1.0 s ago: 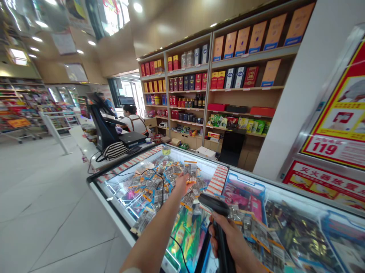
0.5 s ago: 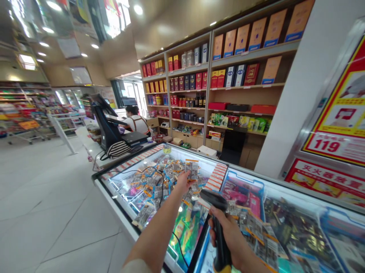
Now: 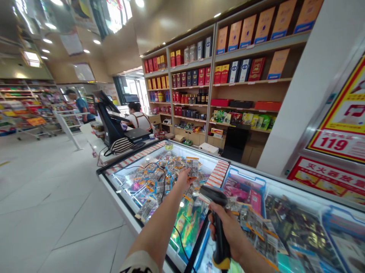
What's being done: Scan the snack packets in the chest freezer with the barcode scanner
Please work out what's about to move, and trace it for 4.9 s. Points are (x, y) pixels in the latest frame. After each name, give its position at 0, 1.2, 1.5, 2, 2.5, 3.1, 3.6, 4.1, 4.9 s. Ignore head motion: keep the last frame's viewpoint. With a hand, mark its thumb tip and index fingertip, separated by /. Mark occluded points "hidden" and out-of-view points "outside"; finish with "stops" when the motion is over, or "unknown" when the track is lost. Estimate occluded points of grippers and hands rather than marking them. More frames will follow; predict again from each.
black and yellow barcode scanner: (217, 217) (206, 210) (206, 216) (249, 239) (235, 237) (190, 207) (185, 205) (186, 187) (167, 201)
clear snack packet with orange edges: hidden (190, 168) (190, 170) (218, 194) (230, 201) hidden hidden hidden hidden
clear snack packet with pale edges: (147, 211) (147, 211) (147, 211) (147, 211) (147, 211) (148, 210) (163, 188) (173, 186) (168, 168)
right hand: (210, 201)/(209, 213) (202, 196)/(201, 204) (202, 201)/(201, 209) (241, 221)/(242, 230) (230, 222)/(233, 229) (192, 200)/(190, 202) (184, 198)/(185, 199) (180, 184)/(185, 183) (166, 195)/(165, 201)

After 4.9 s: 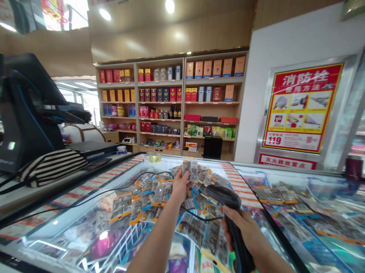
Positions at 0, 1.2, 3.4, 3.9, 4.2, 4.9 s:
black and yellow barcode scanner: (231, 218) (244, 155) (220, 217) (223, 221) (231, 228) (236, 236)
clear snack packet with pale edges: (190, 171) (232, 207) (267, 196) (283, 200) stops
left hand: (191, 171)/(188, 170) (227, 192)/(231, 198) (232, 210)/(227, 220) (233, 214)/(228, 223) (242, 223)/(236, 235) (248, 232)/(240, 246)
right hand: (222, 208)/(223, 223) (239, 143)/(238, 150) (267, 193)/(266, 187) (286, 191)/(273, 188) (297, 191)/(278, 187) (298, 190)/(278, 184)

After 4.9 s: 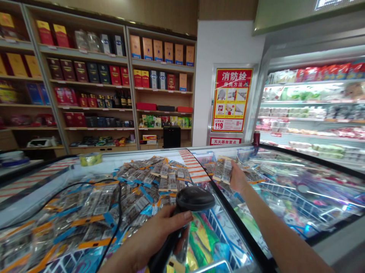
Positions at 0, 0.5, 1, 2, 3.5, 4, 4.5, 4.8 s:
black and yellow barcode scanner: (182, 221) (183, 224) (180, 221) (165, 192) (168, 195) (161, 191) (154, 187) (166, 194)
clear snack packet with pale edges: (223, 171) (224, 171) (224, 170) (246, 176) hidden hidden hidden hidden
clear snack packet with pale edges: (178, 242) (178, 242) (178, 242) (178, 242) hidden (193, 199) (170, 188) (201, 172)
left hand: (193, 212)/(188, 228) (194, 215)/(189, 229) (191, 210)/(187, 223) (176, 180)/(173, 192) (182, 205)/(175, 187) unknown
right hand: (231, 161)/(219, 159) (232, 160)/(220, 159) (232, 161)/(223, 159) (248, 162)/(250, 160) unknown

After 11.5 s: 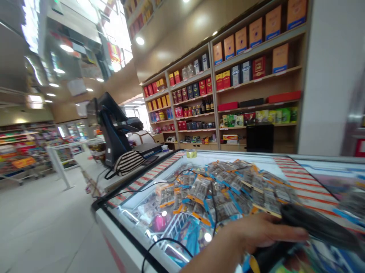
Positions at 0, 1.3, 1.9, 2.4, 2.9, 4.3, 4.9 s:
black and yellow barcode scanner: (294, 237) (284, 221) outside (320, 235) (305, 243) (322, 251) (335, 257)
clear snack packet with blue edges: hidden (317, 225) (314, 227) (229, 167) (222, 165) (231, 167) (230, 169)
left hand: (304, 231)/(305, 238) (303, 210)/(295, 220) (336, 238)/(316, 225) (231, 170)/(229, 169) (224, 169)/(222, 167) (231, 169)/(229, 169) (230, 171)/(228, 170)

